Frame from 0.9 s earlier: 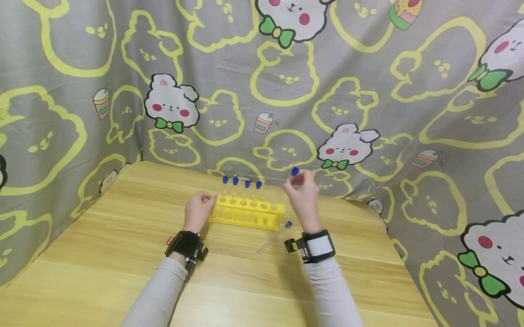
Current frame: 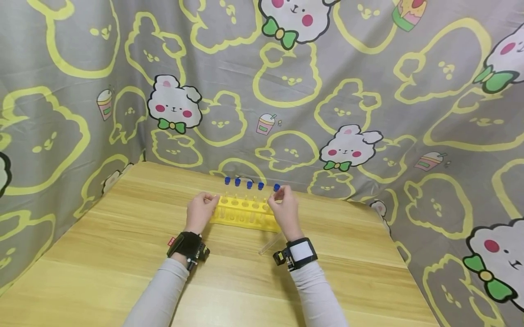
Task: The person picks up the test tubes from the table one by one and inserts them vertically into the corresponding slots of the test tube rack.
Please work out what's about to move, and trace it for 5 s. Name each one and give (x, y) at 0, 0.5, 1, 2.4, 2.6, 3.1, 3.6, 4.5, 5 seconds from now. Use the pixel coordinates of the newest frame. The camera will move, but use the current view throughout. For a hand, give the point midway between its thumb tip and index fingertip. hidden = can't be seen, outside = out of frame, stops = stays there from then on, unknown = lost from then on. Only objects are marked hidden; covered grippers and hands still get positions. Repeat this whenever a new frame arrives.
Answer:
clear test tube with blue cap: (275, 239) (275, 239) (275, 239) (275, 239) (275, 239) (276, 239) (277, 241) (292, 241) (297, 226)
right hand: (279, 195) (276, 198) (275, 196) (295, 224) (292, 228) (290, 230) (291, 233) (301, 224) (310, 208)

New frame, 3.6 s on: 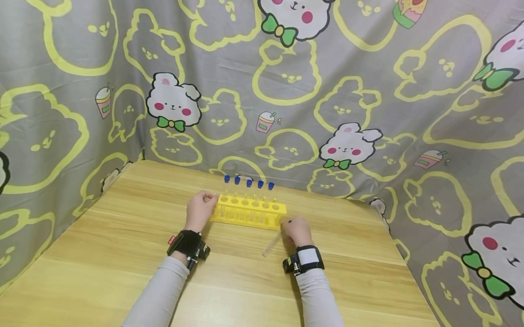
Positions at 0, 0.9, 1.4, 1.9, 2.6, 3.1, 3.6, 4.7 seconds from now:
clear test tube with blue cap: (277, 239) (292, 239) (297, 225) (301, 202) (287, 195) (279, 204) stops
right hand: (291, 231) (301, 222) (310, 206) (313, 186) (299, 185) (290, 194) stops

